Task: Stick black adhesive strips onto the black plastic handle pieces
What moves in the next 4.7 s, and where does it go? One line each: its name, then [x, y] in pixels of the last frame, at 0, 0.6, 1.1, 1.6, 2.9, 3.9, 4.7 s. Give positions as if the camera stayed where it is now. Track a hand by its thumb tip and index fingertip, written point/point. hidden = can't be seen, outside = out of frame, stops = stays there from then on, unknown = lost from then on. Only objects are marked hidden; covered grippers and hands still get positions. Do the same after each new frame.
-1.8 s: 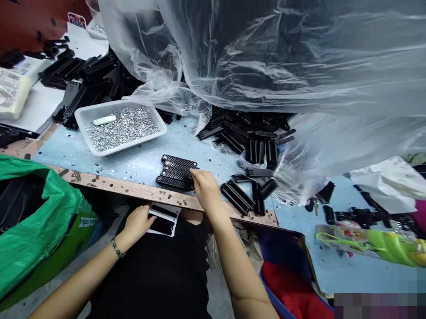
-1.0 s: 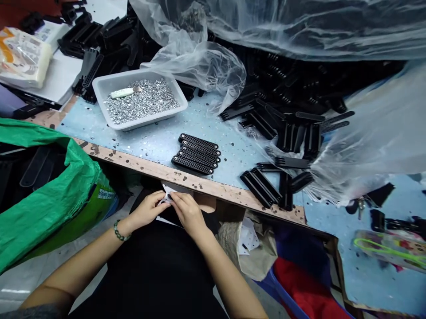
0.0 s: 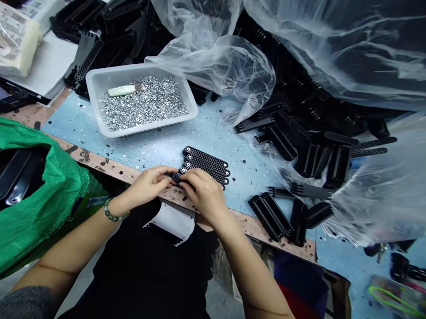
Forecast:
black adhesive strip: [180, 179] [193, 183] [193, 186] [193, 185] [196, 188] [193, 189] [192, 190]
left hand: [171, 180]/[178, 172] [178, 178]/[178, 176] [181, 186]/[181, 184] [181, 185]/[180, 185] [180, 198]/[191, 190] [182, 189]/[185, 188] [182, 191]/[186, 190]
right hand: [182, 181]/[180, 179] [196, 190]/[201, 184] [209, 190]/[206, 191] [208, 187]/[208, 190] [206, 186]/[202, 189] stops

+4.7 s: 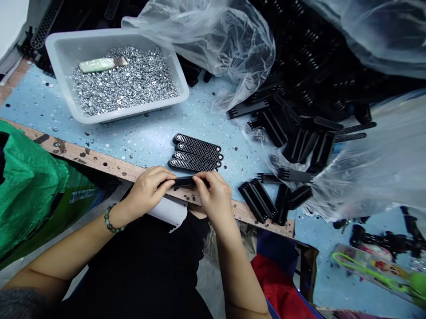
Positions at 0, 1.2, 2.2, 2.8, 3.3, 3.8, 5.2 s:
white backing sheet with a few black strips: [169, 213] [169, 213] [161, 211] [164, 209] [167, 206] stops
black adhesive strip: hidden hidden [149, 222] [191, 212] [176, 162] [183, 161] [191, 168]
black textured plastic handle piece: [193, 166] [193, 166] [193, 166] [193, 166] [188, 165] [183, 164] [191, 169]
left hand: [173, 181]/[177, 180] [173, 182]/[176, 180] [142, 221]/[138, 221] [141, 212]/[144, 205] [170, 164]/[174, 154] [175, 160]/[173, 159] [153, 194]/[153, 186]
right hand: [197, 177]/[195, 179] [196, 177]/[196, 178] [159, 226]/[153, 219] [189, 211]/[187, 204] [181, 163]/[178, 161] [187, 165]/[191, 158] [196, 219]/[192, 210]

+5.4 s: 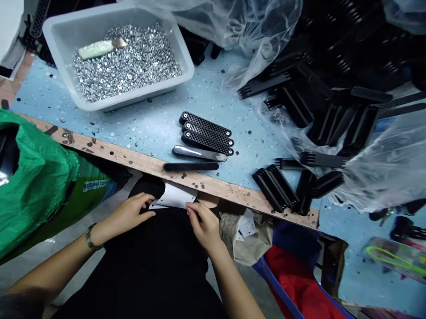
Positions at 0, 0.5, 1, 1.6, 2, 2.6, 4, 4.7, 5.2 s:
white backing sheet with a few black strips: [174, 197] [177, 195] [182, 200] [175, 201] stops
black adhesive strip: [200, 153] [200, 153] [200, 153] [200, 153] [200, 153] [200, 153] [200, 153] [209, 156] [209, 157]
black adhesive strip: hidden [169, 206] [178, 208] [180, 201] [197, 163] [195, 131] [215, 145] stops
black textured plastic handle piece: [200, 154] [200, 154] [200, 154] [200, 154] [200, 154] [200, 154] [200, 154] [209, 157] [208, 158]
left hand: [155, 207]/[155, 201] [163, 206]/[158, 215] [166, 196]/[164, 210] [175, 199]/[173, 201] [182, 153]/[183, 154] [189, 135]/[188, 132] [198, 136]/[194, 137] [191, 150]/[182, 146] [207, 173]/[221, 137]
right hand: [191, 211]/[186, 205] [168, 211]/[165, 201] [170, 209]/[166, 209] [188, 201]/[181, 200] [209, 169]/[204, 157] [202, 135]/[196, 134] [241, 151]/[247, 150] [233, 166]/[230, 166] [232, 162]/[236, 146]

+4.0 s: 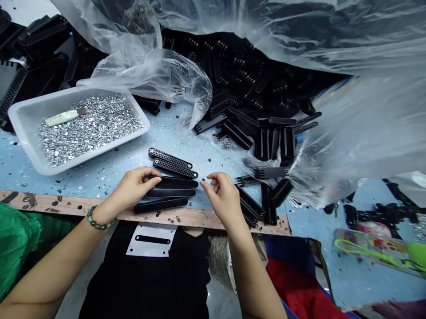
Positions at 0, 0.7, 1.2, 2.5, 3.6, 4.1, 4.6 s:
white backing sheet with a few black strips: [152, 239] [152, 239] [152, 239] [160, 247] [199, 261] [245, 271] hidden
narrow black strip with end holes: [152, 239] [152, 239] [152, 239] [155, 249] hidden hidden [125, 141]
left hand: [161, 177]/[160, 176] [156, 191]/[149, 187] [175, 209]/[179, 176] [147, 259]/[141, 256] [206, 305]/[215, 295] [188, 284]/[198, 267] [147, 273]/[160, 251]
right hand: [199, 183]/[205, 181] [196, 198]/[193, 199] [195, 194]/[193, 181] [159, 268]/[156, 257] [219, 291]/[216, 285] [255, 263]/[246, 256] [132, 144]/[128, 141]

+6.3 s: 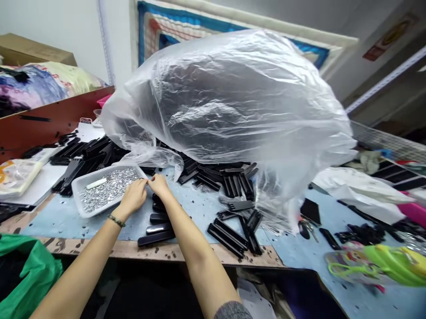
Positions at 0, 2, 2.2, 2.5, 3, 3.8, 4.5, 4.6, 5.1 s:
white backing sheet full of black strips: hidden [387, 243] outside outside [162, 318] [153, 291] stops
black adhesive strip: hidden hidden hidden hidden outside [174, 204] [158, 214] [158, 214] [163, 214]
left hand: [145, 189]/[148, 181] [141, 259]/[139, 242] outside outside outside [148, 203]/[150, 194] [152, 212]/[157, 210] [152, 212]/[157, 210] [156, 213]/[157, 212]
right hand: [147, 180]/[151, 180] outside outside outside outside [168, 202]/[165, 200] [159, 214]/[158, 212] [159, 214]/[158, 213] [162, 217]/[164, 211]

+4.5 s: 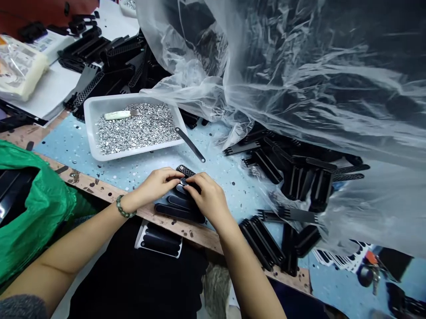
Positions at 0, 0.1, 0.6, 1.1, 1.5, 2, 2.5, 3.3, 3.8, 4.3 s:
white backing sheet full of black strips: [160, 239] [160, 239] [160, 239] [160, 239] [160, 239] [160, 239] [154, 237] [164, 265] [168, 266] [166, 257]
black adhesive strip: [186, 183] [185, 184] [191, 186] [193, 188] stops
black adhesive strip: hidden hidden hidden hidden hidden hidden hidden [165, 257] [239, 276] [185, 171]
left hand: [179, 180]/[185, 177] [179, 180]/[185, 178] [184, 182]/[184, 181] [188, 186]/[186, 185] [186, 186]/[185, 186] [188, 185]/[187, 184] [136, 232]/[134, 225] [159, 265]/[155, 263] [155, 256]/[156, 247] [180, 173]/[186, 164]
right hand: [187, 185]/[186, 183] [186, 185]/[186, 183] [189, 191]/[195, 184] [204, 189]/[198, 188] [203, 189]/[203, 191] [189, 249]/[190, 254] [165, 254]/[157, 241] [163, 262]/[161, 253] [245, 273]/[246, 269] [186, 173]/[185, 171]

